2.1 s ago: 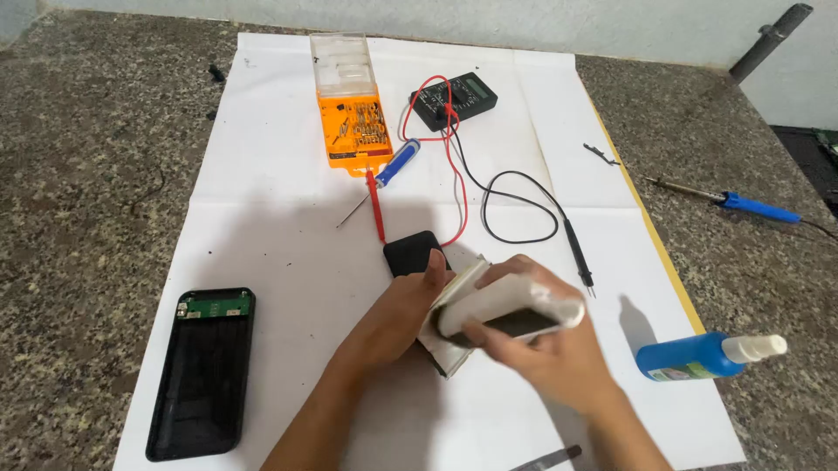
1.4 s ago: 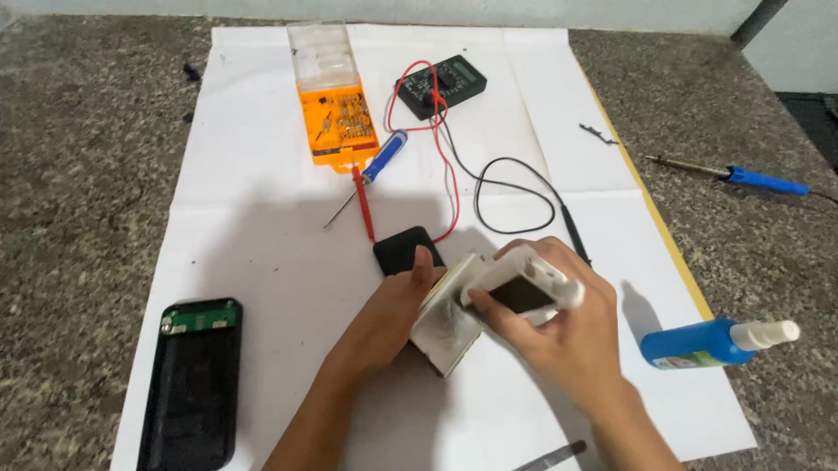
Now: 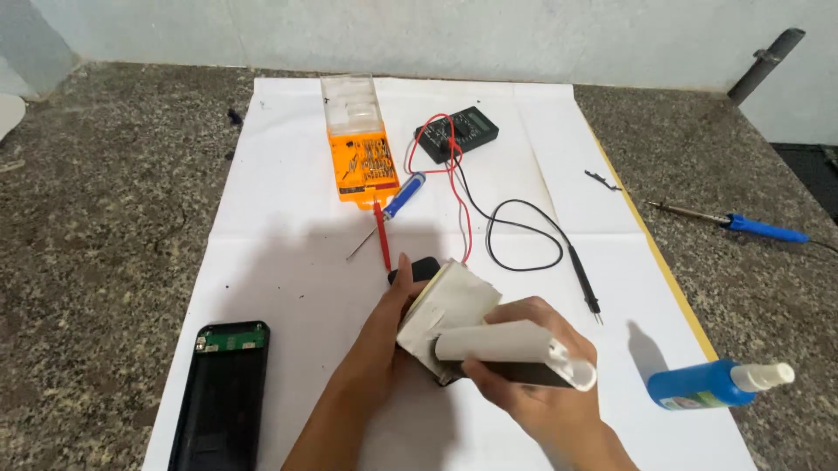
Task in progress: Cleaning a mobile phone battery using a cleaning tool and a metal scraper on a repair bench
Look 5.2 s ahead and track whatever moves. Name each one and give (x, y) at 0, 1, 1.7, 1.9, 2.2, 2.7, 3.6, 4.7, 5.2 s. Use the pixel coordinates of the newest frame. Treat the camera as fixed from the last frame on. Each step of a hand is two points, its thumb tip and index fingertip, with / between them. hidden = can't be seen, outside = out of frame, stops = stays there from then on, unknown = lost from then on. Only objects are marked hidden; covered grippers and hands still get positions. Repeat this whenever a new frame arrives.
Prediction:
flat silver battery: (449, 318) (447, 315) (455, 335) (456, 328) (455, 332) (457, 334) (458, 337) (463, 334) (463, 331)
white cleaning tool with dark stripe: (515, 353) (530, 325) (520, 321) (496, 345) (498, 337) (516, 315) (526, 314) (527, 306) (508, 329)
left hand: (406, 254)/(461, 291) (397, 253)/(465, 291) (428, 273)/(446, 339) (423, 266)/(430, 330) (412, 273)/(447, 336) (406, 271)/(471, 335) (410, 274)/(466, 339) (416, 269)/(460, 337) (422, 274)/(431, 333)
right hand: (473, 355)/(497, 322) (488, 324)/(518, 297) (480, 325)/(505, 298) (454, 358)/(476, 325) (466, 340)/(486, 306) (477, 325)/(500, 294) (486, 318)/(512, 293) (489, 303)/(512, 285) (475, 328)/(498, 302)

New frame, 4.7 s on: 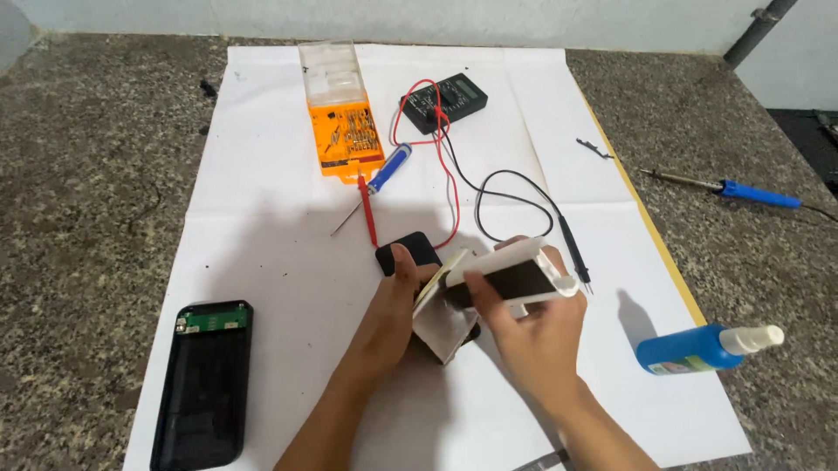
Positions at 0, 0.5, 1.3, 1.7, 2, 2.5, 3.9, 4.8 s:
flat silver battery: (448, 307) (448, 305) (445, 302) (446, 292) (447, 294) (445, 286) (443, 311) (463, 269)
white cleaning tool with dark stripe: (512, 277) (494, 301) (503, 292) (482, 322) (509, 291) (483, 327) (521, 266) (565, 253)
left hand: (398, 243)/(446, 311) (404, 247)/(417, 308) (404, 244)/(414, 305) (401, 239)/(432, 305) (400, 238)/(410, 301) (396, 235)/(410, 299) (419, 254)/(408, 304) (460, 312)/(451, 298)
right hand: (474, 275)/(498, 257) (461, 301)/(484, 275) (461, 301)/(486, 276) (438, 336)/(443, 322) (474, 299)/(491, 273) (437, 339)/(463, 307) (492, 264)/(503, 258) (540, 244)/(547, 244)

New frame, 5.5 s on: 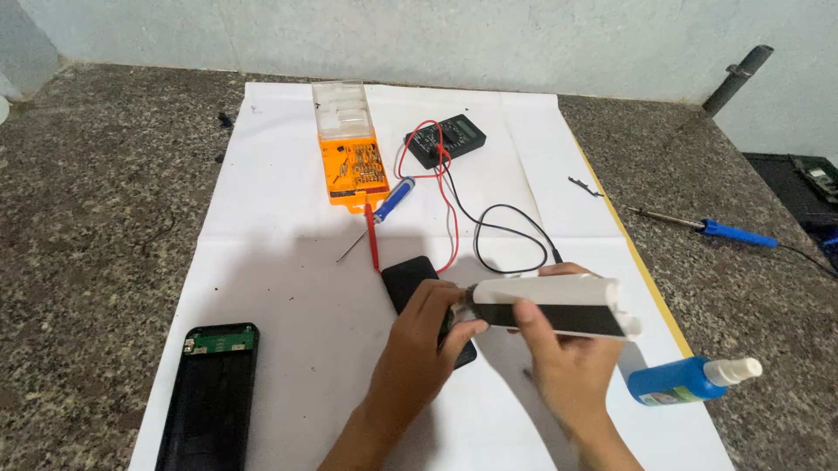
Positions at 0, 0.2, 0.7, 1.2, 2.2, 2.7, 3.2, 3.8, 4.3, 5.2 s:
flat silver battery: (463, 306) (474, 303) (474, 304) (465, 311) (475, 314) (486, 310) (485, 315) (481, 305) (471, 296) (463, 309)
white cleaning tool with dark stripe: (553, 309) (563, 274) (565, 272) (542, 292) (550, 282) (565, 269) (560, 276) (592, 264) (573, 273) (543, 307)
left hand: (481, 322)/(468, 300) (469, 319)/(463, 296) (471, 321)/(459, 303) (474, 325)/(463, 312) (481, 331)/(466, 314) (485, 335)/(474, 316) (486, 333)/(474, 319) (478, 322)/(465, 309) (469, 313)/(461, 311) (472, 318)/(458, 314)
right hand: (525, 305)/(547, 278) (539, 264)/(545, 271) (540, 266)/(560, 259) (515, 291)/(533, 270) (521, 279)/(538, 272) (538, 265)/(563, 269) (530, 270)/(545, 285) (574, 260)/(573, 254) (555, 274)/(569, 259) (507, 309)/(520, 290)

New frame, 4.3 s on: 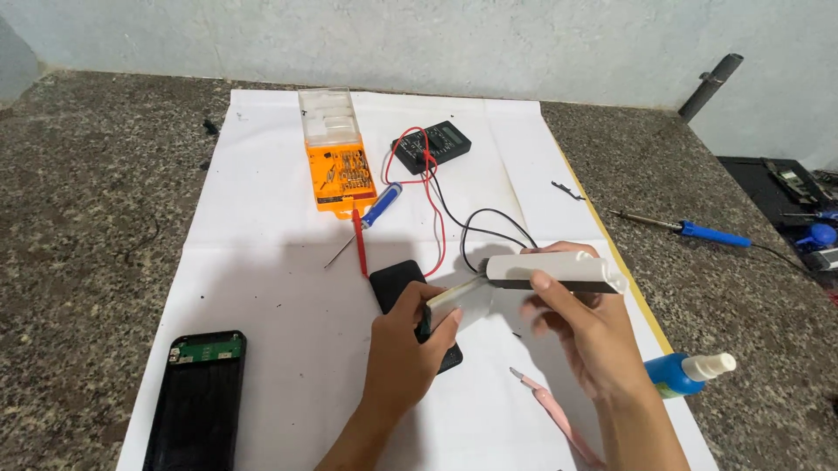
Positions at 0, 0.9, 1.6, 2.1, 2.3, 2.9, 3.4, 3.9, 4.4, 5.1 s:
white cleaning tool with dark stripe: (554, 275) (526, 308) (542, 292) (526, 311) (544, 292) (529, 306) (544, 295) (549, 292) (533, 310) (544, 301)
right hand: (537, 276)/(550, 262) (490, 311)/(503, 292) (505, 293)/(522, 278) (492, 315)/(504, 297) (509, 292)/(523, 279) (498, 307)/(509, 289) (510, 291)/(523, 275) (512, 286)/(530, 275) (498, 311)/(515, 295) (501, 299)/(517, 287)

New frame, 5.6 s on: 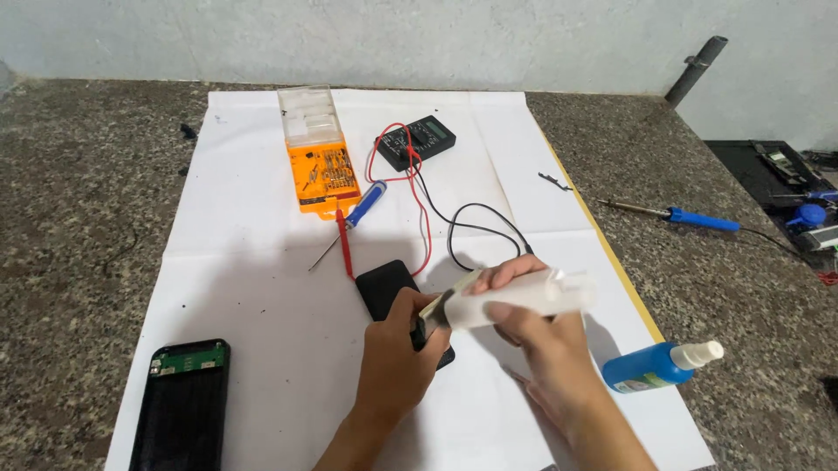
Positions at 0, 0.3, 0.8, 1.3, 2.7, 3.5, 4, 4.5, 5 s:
flat silver battery: (445, 301) (433, 300) (439, 310) (434, 314) (440, 328) (445, 352) (406, 322) (406, 318) (408, 325)
white cleaning tool with dark stripe: (515, 302) (556, 284) (491, 290) (491, 290) (491, 290) (491, 290) (501, 299) (522, 276) (468, 297)
left hand: (438, 332)/(439, 313) (430, 307)/(421, 307) (422, 297)/(422, 288) (408, 288)/(411, 287) (415, 285)/(425, 295) (390, 278)/(474, 319) (360, 281)/(440, 265) (350, 282)/(427, 262) (359, 282)/(440, 268)
right hand: (487, 311)/(498, 284) (539, 257)/(556, 269) (474, 274)/(454, 275) (462, 296)/(460, 286) (446, 304)/(436, 295) (456, 321)/(463, 302) (484, 300)/(515, 268) (486, 301)/(531, 244) (429, 323)/(460, 285)

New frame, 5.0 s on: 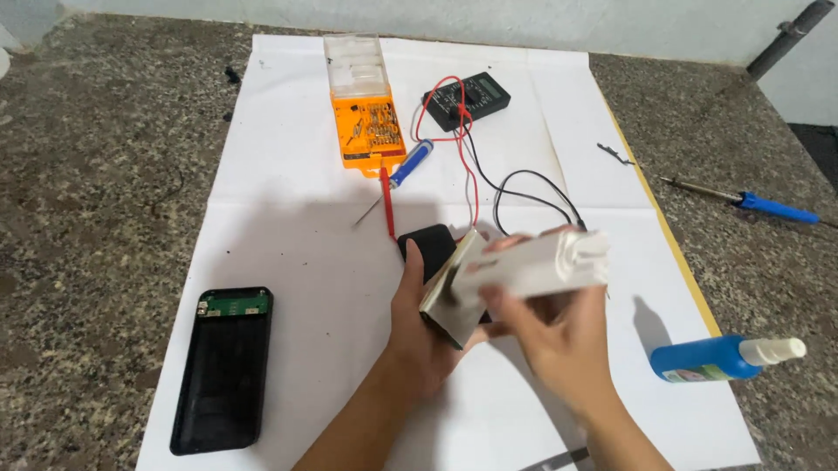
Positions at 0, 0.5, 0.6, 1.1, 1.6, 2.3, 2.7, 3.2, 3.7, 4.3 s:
white cleaning tool with dark stripe: (530, 267) (529, 268) (546, 255) (527, 274) (513, 283) (506, 292) (521, 278) (537, 266) (507, 296) (544, 293)
left hand: (410, 241)/(493, 235) (412, 237)/(496, 244) (416, 239)/(493, 243) (416, 241)/(498, 251) (411, 240)/(479, 238) (409, 243)/(475, 240) (412, 244)/(470, 234) (413, 242)/(471, 241) (411, 244)/(474, 245) (414, 243)/(475, 238)
right hand: (487, 289)/(521, 253) (488, 289)/(526, 251) (498, 273)/(552, 237) (478, 293)/(514, 245) (466, 308)/(485, 265) (459, 323)/(489, 266) (472, 304)/(503, 254) (491, 275)/(516, 247) (460, 321)/(494, 270) (538, 295)/(529, 217)

